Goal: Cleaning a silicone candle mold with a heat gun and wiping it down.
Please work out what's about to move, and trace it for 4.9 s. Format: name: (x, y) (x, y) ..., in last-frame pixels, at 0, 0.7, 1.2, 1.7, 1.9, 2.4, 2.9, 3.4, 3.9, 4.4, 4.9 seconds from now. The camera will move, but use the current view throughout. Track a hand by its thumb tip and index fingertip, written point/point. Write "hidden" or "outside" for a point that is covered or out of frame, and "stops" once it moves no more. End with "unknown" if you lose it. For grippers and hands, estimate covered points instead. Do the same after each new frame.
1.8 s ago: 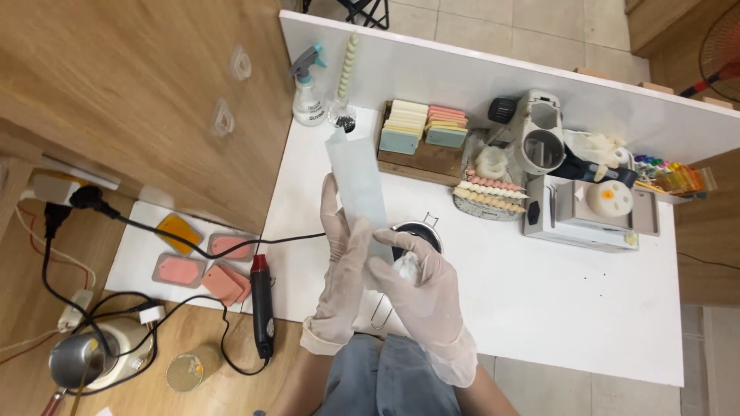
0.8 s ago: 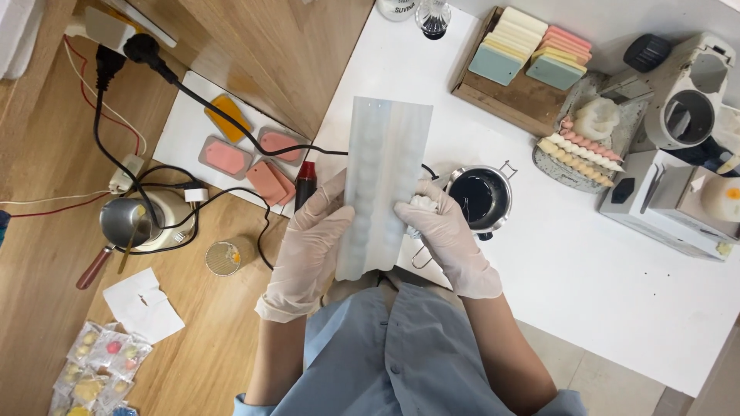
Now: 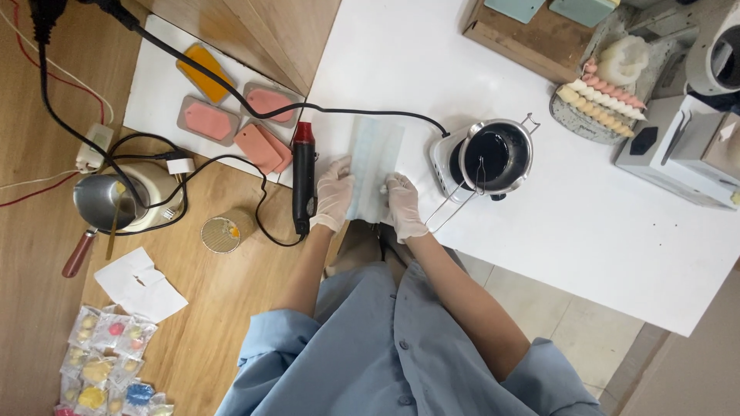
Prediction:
translucent silicone candle mold: (373, 170) (375, 154) (378, 177) stops
black heat gun with red nozzle: (303, 177) (303, 177) (301, 173) (330, 281) (341, 297) (355, 282) (352, 276) (356, 275) (346, 270) (342, 262) (340, 258)
crumpled white tissue: (390, 187) (395, 194) (400, 227) (412, 269) (412, 271) (413, 276) (415, 276) (413, 277) (414, 276) (413, 276) (408, 278)
left hand: (350, 179)/(352, 158) (328, 200)/(328, 188) (315, 199)/(299, 192) (331, 295)/(335, 265) (338, 322)/(346, 276) (356, 298)/(362, 264) (350, 294)/(359, 262) (355, 293)/(367, 260) (344, 288)/(355, 259) (339, 279)/(352, 251) (335, 274)/(352, 246)
right hand: (387, 177)/(381, 180) (399, 188)/(395, 182) (412, 214)/(402, 205) (414, 256)/(402, 251) (414, 259)/(401, 253) stops

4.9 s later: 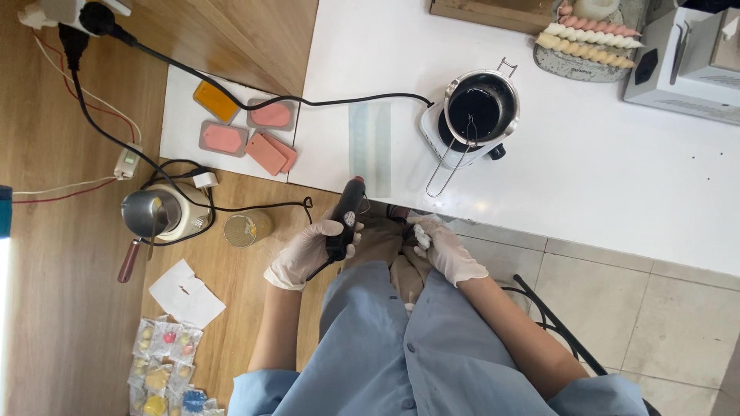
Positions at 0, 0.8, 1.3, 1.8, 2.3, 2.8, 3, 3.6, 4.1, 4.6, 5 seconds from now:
black heat gun with red nozzle: (345, 218) (347, 219) (343, 218) (334, 214) (339, 206) (347, 200) (348, 210) (342, 199) (337, 185) (331, 164) (329, 159)
left hand: (339, 228)/(355, 208) (337, 228)/(354, 209) (330, 226)/(351, 206) (317, 224)/(341, 206) (323, 217)/(347, 201) (337, 206)/(356, 192) (338, 216)/(356, 201) (332, 201)/(350, 185) (329, 187)/(345, 171) (321, 165)/(338, 155) (318, 162)/(334, 154)

